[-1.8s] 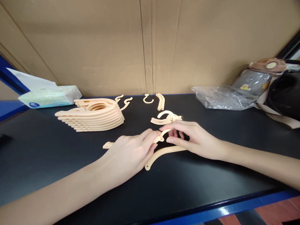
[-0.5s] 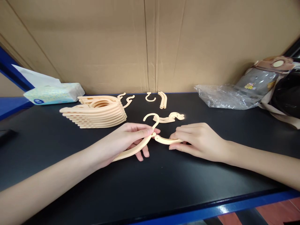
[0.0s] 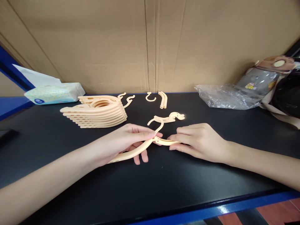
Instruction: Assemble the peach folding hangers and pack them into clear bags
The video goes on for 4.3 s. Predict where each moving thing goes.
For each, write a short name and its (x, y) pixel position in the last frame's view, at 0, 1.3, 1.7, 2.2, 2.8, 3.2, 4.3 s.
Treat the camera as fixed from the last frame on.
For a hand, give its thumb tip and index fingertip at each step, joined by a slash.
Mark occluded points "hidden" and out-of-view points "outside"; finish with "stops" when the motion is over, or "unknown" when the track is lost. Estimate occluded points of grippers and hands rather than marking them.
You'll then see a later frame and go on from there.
peach hanger body with hook: (150, 141) (150, 147) (152, 148) (152, 149) (152, 150) (156, 147) (152, 146)
peach curved hanger arm: (172, 143) (168, 147) (171, 148) (173, 149) (174, 148) (177, 149) (171, 129)
left hand: (160, 133)/(166, 136) (166, 140)/(162, 145) (167, 141)/(163, 146) (164, 140)/(167, 141) (164, 141)/(167, 147) (167, 150)/(160, 152) (163, 148)/(157, 150)
right hand: (172, 147)/(170, 142) (171, 149)/(171, 144) (172, 152)/(181, 149) (170, 153)/(185, 152) (171, 151)/(187, 153) (169, 157)/(182, 150) (173, 143)/(166, 131)

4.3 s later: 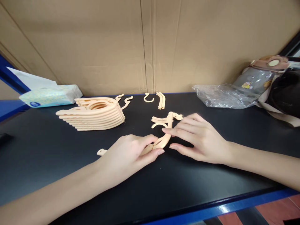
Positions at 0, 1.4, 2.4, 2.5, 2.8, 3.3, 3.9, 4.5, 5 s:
peach hanger body with hook: (151, 148) (188, 151) (193, 148) (193, 148) (193, 148) (193, 148) (193, 148) (193, 148) (183, 151)
peach curved hanger arm: (169, 130) (175, 131) stops
peach notched hanger end piece: (164, 121) (164, 121) (164, 121) (164, 121) (164, 121) (164, 119) (162, 121) (161, 147) (160, 140)
left hand: (161, 150)/(155, 151) (158, 151)/(167, 147) (154, 138)/(155, 121) (154, 138)/(154, 121) (154, 136)/(155, 122) (138, 113)/(147, 113) (143, 115)/(148, 116) (166, 153)/(164, 142) (158, 143)/(155, 147)
right hand: (171, 144)/(164, 132) (183, 131)/(174, 134) (181, 119)/(184, 119) (181, 120)/(184, 120) (181, 119)/(182, 121) (181, 119)/(184, 119) (180, 126)/(183, 128) (185, 153)/(184, 154) (177, 152)/(169, 140)

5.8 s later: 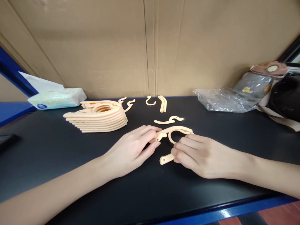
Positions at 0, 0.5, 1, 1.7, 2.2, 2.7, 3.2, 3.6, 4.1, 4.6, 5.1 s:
peach hanger body with hook: (175, 141) (177, 139) (179, 135) (182, 129) (182, 130) (182, 131) stops
peach curved hanger arm: (175, 128) (178, 124) (177, 126) (182, 117) (180, 117) (180, 117) (180, 119) (179, 121) (180, 121) stops
peach notched hanger end piece: (160, 136) (161, 137) (154, 134) (153, 144) (155, 146) (157, 151) (159, 153) (158, 155) (157, 154) stops
left hand: (158, 142)/(160, 144) (157, 144)/(157, 148) (154, 139)/(152, 145) (156, 145)/(153, 148) (157, 149)/(151, 154) (167, 157)/(153, 156) (167, 158)/(152, 160) (165, 158)/(150, 159) (167, 160)/(151, 160) (164, 156)/(149, 158) (166, 159)/(151, 159)
right hand: (177, 156)/(177, 155) (175, 150)/(175, 151) (175, 148)/(179, 149) (175, 147)/(177, 146) (175, 150)/(169, 143) (175, 152)/(171, 147) (175, 155)/(173, 151) (175, 155)/(172, 151) (175, 157)/(172, 151) (175, 156)/(169, 150) (174, 155)/(168, 148)

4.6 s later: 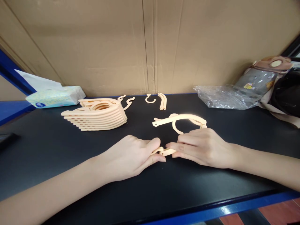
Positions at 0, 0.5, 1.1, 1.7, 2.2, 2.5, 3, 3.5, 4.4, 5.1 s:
peach hanger body with hook: (181, 131) (181, 130) (179, 132) (179, 131) (178, 132) (178, 132) (178, 132) (177, 132) (176, 131) (184, 144)
peach curved hanger arm: (180, 117) (180, 116) (177, 121) (178, 118) (177, 122) (177, 122) (177, 121) (176, 121) (176, 119) (174, 116)
left hand: (163, 154)/(149, 157) (165, 157)/(150, 157) (163, 156)/(148, 154) (163, 155)/(148, 154) (162, 153)/(147, 153) (160, 151)/(148, 151) (157, 151)/(148, 154) (157, 156)/(150, 154) (166, 153)/(154, 154) (162, 150)/(152, 154)
right hand: (175, 154)/(169, 148) (174, 153)/(168, 146) (175, 153)/(167, 149) (175, 153)/(168, 146) (173, 151)/(167, 150) (174, 151)/(168, 149) (172, 151)/(165, 146) (173, 151)/(166, 147) (173, 149)/(166, 145) (178, 134)/(179, 133)

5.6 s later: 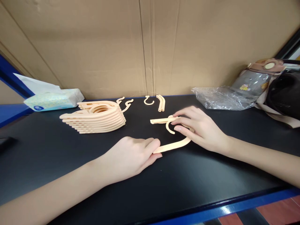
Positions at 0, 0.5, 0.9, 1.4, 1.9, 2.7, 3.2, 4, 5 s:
peach hanger body with hook: (181, 143) (181, 146) (181, 145) (181, 144) (176, 149) (174, 146) (173, 146) (174, 146) (171, 151)
peach curved hanger arm: (168, 120) (167, 120) (167, 122) (168, 121) (167, 119) (168, 116) (168, 116) (166, 120) (163, 130)
peach notched hanger end piece: hidden (149, 154) (145, 142) (146, 133) (153, 133) (160, 139) hidden hidden (155, 135)
left hand: (160, 152)/(150, 156) (150, 156)/(155, 155) (151, 149)/(161, 145) (152, 145)/(154, 132) (161, 159)/(154, 142) (156, 154)/(158, 146) (155, 151)/(158, 152) (154, 149)/(159, 143) (154, 142)/(158, 139)
right hand: (176, 127)/(172, 127) (176, 128)/(170, 129) (174, 131)/(170, 130) (175, 129)/(171, 128) (174, 132)/(170, 127) (174, 129)/(170, 125) (174, 129)/(170, 126) (174, 131)/(170, 129) (174, 145)/(165, 137)

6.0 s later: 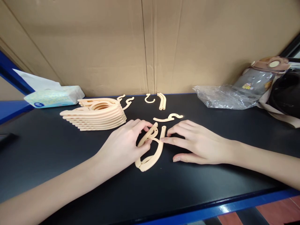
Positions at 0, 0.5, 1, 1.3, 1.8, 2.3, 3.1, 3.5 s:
peach hanger body with hook: (140, 156) (141, 146) (140, 143) (140, 142) (140, 142) (144, 135) (149, 124) (151, 122)
peach curved hanger arm: (159, 149) (152, 160) (149, 158) (149, 158) (149, 157) (151, 153) (156, 146) (154, 141)
peach notched hanger end piece: (152, 135) (152, 130) (151, 128) (151, 127) (151, 127) hidden hidden hidden
peach notched hanger end piece: (168, 119) (168, 119) (168, 118) (166, 125) (175, 131) (176, 134) (177, 128) (175, 133)
left hand: (149, 138)/(152, 129) (145, 132)/(149, 131) (145, 129)/(147, 129) (145, 127)/(147, 128) (144, 128)/(144, 131) unknown
right hand: (173, 160)/(160, 141) (178, 180)/(166, 167) (179, 123)/(175, 120) (179, 136)/(172, 134) (176, 141)/(177, 140) (176, 139)/(175, 140) (179, 131)/(177, 132) (178, 135)/(174, 135)

